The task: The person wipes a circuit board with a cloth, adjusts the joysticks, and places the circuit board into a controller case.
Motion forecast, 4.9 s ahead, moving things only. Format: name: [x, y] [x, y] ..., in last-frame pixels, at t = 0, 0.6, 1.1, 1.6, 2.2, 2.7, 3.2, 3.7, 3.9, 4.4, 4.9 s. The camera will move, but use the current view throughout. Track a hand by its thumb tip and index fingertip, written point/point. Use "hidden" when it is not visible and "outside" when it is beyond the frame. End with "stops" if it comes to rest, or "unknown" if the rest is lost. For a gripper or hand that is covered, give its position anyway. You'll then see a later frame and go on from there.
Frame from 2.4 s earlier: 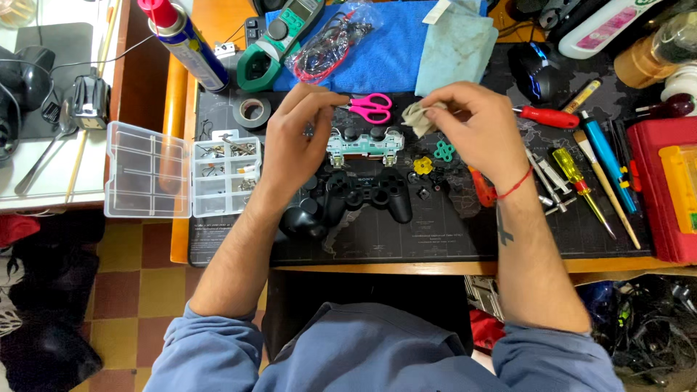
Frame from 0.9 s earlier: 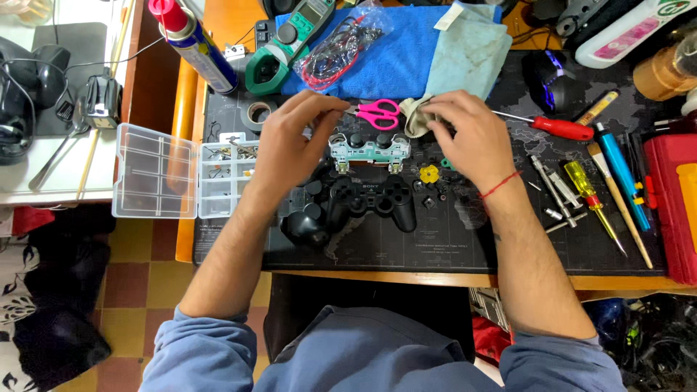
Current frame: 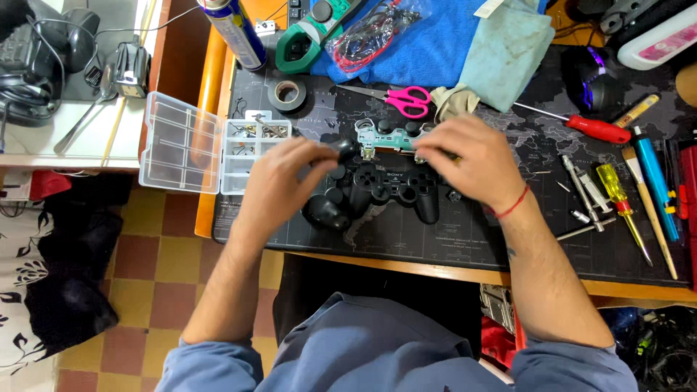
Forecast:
black controller front shell: [394, 187] [387, 182] [332, 167] [308, 164] [307, 174] [305, 172] [314, 179] [299, 128] stops
black controller back shell: [331, 196] [326, 186] [312, 190] [297, 182] [291, 204] [288, 208] [326, 202] stops
left hand: [334, 163]/[335, 160] [325, 228]/[320, 210] [301, 207]/[289, 178] [319, 229]/[311, 203] [289, 216]/[282, 193] [290, 218]/[278, 191] [340, 154]/[342, 143] [363, 165]/[379, 115] [360, 161]/[378, 113] [361, 162]/[373, 122] [362, 153]/[382, 116]
right hand: [420, 143]/[415, 144] [403, 200]/[399, 174] [320, 179]/[324, 121] [294, 166]/[312, 119] [322, 153]/[322, 133] [342, 161]/[333, 142] [426, 141]/[424, 102] [425, 165]/[423, 120] [430, 163]/[425, 121] [440, 148]/[426, 126] [436, 164]/[434, 145]

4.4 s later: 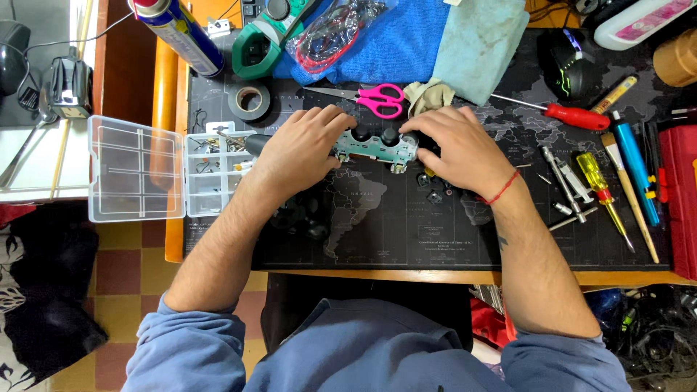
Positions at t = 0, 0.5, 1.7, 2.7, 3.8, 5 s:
left hand: [337, 171]/[346, 128] [337, 161]/[354, 122] [369, 191]/[363, 142] [343, 189]/[363, 135] [335, 174]/[365, 121] [342, 165]/[350, 128]
right hand: [418, 151]/[402, 128] [415, 169]/[412, 149] [374, 219]/[371, 182] [403, 183]/[401, 132] [400, 178]/[406, 134] [413, 132]/[411, 119]

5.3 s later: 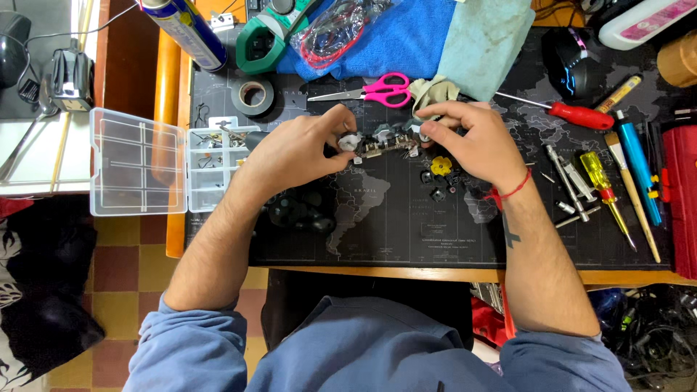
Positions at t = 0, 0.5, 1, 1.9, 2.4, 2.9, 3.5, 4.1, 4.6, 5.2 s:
left hand: [345, 157]/[350, 127] [346, 159]/[349, 131] [347, 158]/[354, 138] [346, 158]/[352, 135] [353, 152]/[356, 125] [355, 154]/[358, 127] [356, 157]/[356, 132] [343, 151]/[353, 133] [348, 169]/[348, 159] [362, 165]/[346, 149]
right hand: [422, 123]/[418, 115] [421, 149]/[418, 124] [404, 158]/[398, 120] [405, 151]/[400, 129] [410, 151]/[404, 129] [412, 146]/[406, 121] [408, 144]/[407, 119] [420, 153]/[415, 123] [423, 158]/[420, 130] [442, 105]/[445, 96]

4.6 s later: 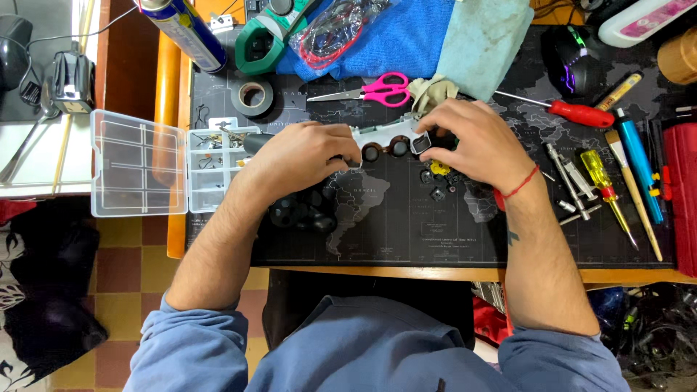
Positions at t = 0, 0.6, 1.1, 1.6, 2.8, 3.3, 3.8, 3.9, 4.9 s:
small beige cloth: [431, 94] [429, 96] [446, 86] [349, 138] [419, 117] [372, 139] [370, 138] [386, 135] [376, 125]
controller circuit board with joysticks: [388, 140] [387, 141] [387, 141] [352, 157] [383, 142] [358, 145] [358, 145] [367, 141] [361, 141]
left hand: [348, 169]/[347, 159] [361, 165]/[346, 149] [355, 158]/[346, 150] [346, 162]/[340, 157] [354, 134]/[349, 128] [344, 128]/[345, 115] [341, 127]/[343, 120] stops
right hand: [422, 157]/[419, 130] [442, 104]/[445, 95] [454, 90]/[454, 90] [368, 148]/[363, 146] [445, 116]/[429, 113] [382, 146]/[378, 145] [373, 158]/[375, 152] [381, 151]/[386, 143] [399, 147]/[373, 147]

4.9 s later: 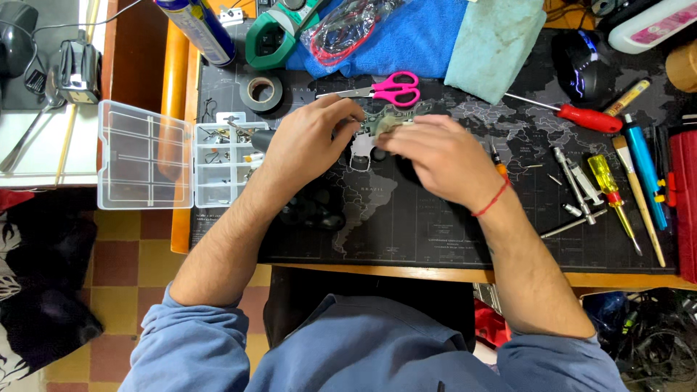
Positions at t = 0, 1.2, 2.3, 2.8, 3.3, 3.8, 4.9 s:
small beige cloth: [389, 123] [429, 127] [416, 130] [371, 142] [373, 144] [395, 127] [373, 160]
controller circuit board with joysticks: [371, 139] [393, 139] [389, 136] [408, 131] [401, 133] [376, 145] [397, 126]
left hand: [354, 124]/[357, 118] [355, 128]/[358, 123] [355, 127]/[357, 124] [352, 136]/[354, 139] [356, 151]/[354, 129] [363, 179]/[375, 115] [367, 175]/[372, 126]
right hand: [409, 146]/[384, 145] [448, 134]/[426, 134] [434, 139]/[426, 140] [382, 155]/[370, 155] [379, 152]/[384, 159] [400, 138]/[394, 132] [371, 163]/[379, 158]

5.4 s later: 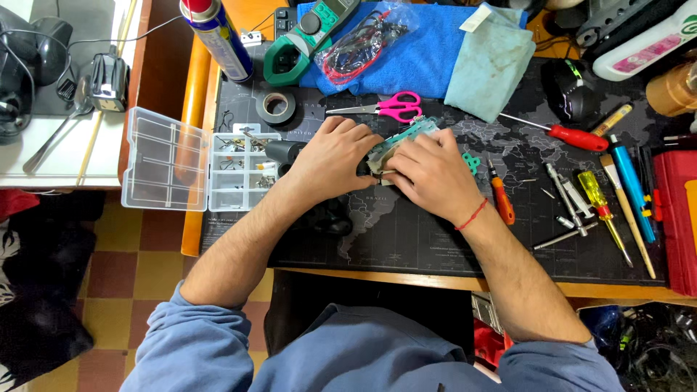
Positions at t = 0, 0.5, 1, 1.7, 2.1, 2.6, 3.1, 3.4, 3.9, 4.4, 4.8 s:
small beige cloth: [380, 161] [421, 137] [387, 152] [388, 157] [405, 154] [427, 143] [414, 153] [413, 152] [417, 147] [400, 143] [432, 144]
controller circuit board with joysticks: [401, 138] [393, 141] [401, 135] [403, 135] [394, 139] [396, 137] [392, 149] [390, 149] [389, 148] [392, 142] [391, 142]
left hand: [372, 184]/[377, 139] [363, 176]/[373, 131] [364, 175]/[372, 132] [372, 182]/[378, 130] [369, 179]/[376, 133] [373, 178]/[383, 128] [368, 176]/[381, 132] [370, 174]/[376, 135] [373, 171]/[380, 137] [372, 162]/[381, 137] [370, 172]/[380, 127]
right hand: [384, 170]/[392, 167] [421, 140]/[421, 134] [393, 160]/[394, 160] [398, 161]/[399, 165] [410, 158]/[408, 161] [436, 133]/[429, 130] [426, 145]/[417, 146] [425, 146]/[417, 148] [434, 139]/[420, 137] [397, 166]/[395, 156] [438, 143]/[431, 144]

